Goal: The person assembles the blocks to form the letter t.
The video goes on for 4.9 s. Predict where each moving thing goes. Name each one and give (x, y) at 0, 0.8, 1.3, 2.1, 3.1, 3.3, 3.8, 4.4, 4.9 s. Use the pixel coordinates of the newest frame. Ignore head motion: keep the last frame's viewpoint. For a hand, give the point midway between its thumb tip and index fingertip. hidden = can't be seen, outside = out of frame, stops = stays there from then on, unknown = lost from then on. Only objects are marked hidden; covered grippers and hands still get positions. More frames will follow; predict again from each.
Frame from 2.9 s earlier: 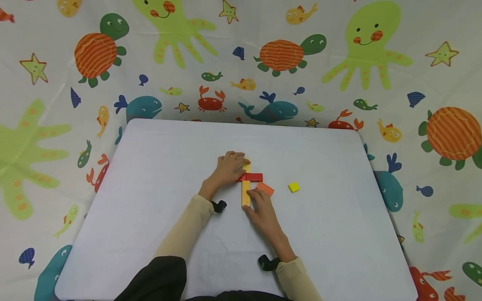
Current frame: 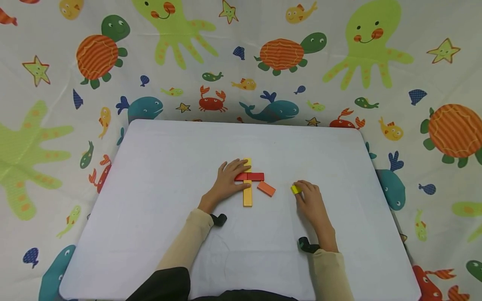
small yellow square block: (296, 189) (289, 193) (282, 198) (261, 209) (253, 212) (253, 212) (252, 208) (251, 203) (252, 200)
long yellow-orange block: (248, 194) (248, 194) (248, 194) (248, 194) (248, 194) (248, 193) (247, 190) (246, 185) (246, 184)
right hand: (293, 190) (285, 196) (277, 200) (255, 211) (246, 214) (246, 214) (246, 210) (245, 204) (246, 201)

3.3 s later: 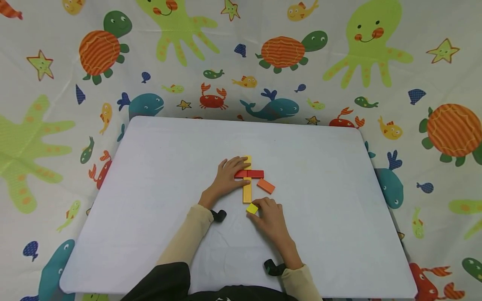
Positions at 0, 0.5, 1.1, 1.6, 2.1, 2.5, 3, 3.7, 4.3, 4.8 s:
small yellow square block: (252, 209) (252, 205) (251, 200) stops
long yellow-orange block: (247, 190) (247, 188) (246, 182) stops
right hand: (246, 211) (246, 207) (245, 201) (246, 199) (246, 199) (245, 199) (247, 199) (257, 174) stops

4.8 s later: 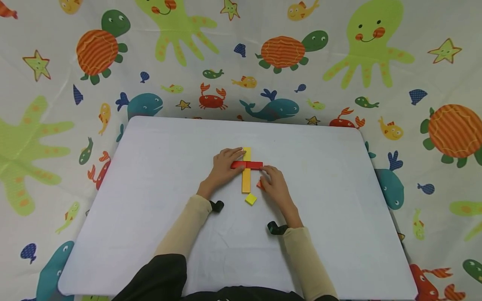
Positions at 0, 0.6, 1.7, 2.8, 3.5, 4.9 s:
right hand: (256, 173) (260, 177) (244, 197) stops

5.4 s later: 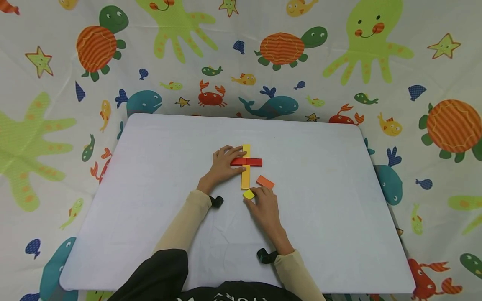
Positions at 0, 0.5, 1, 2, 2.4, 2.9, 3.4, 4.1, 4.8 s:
orange rectangular block: (265, 182) (265, 182) (265, 182) (264, 182) (265, 185) (264, 195) (263, 200) stops
right hand: (243, 196) (243, 195) (252, 191) (260, 185) (262, 187) (262, 197) (260, 202) stops

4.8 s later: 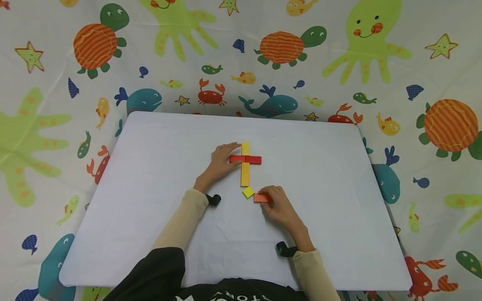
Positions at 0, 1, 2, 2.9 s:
left hand: (237, 154) (235, 189) (240, 196) (240, 195)

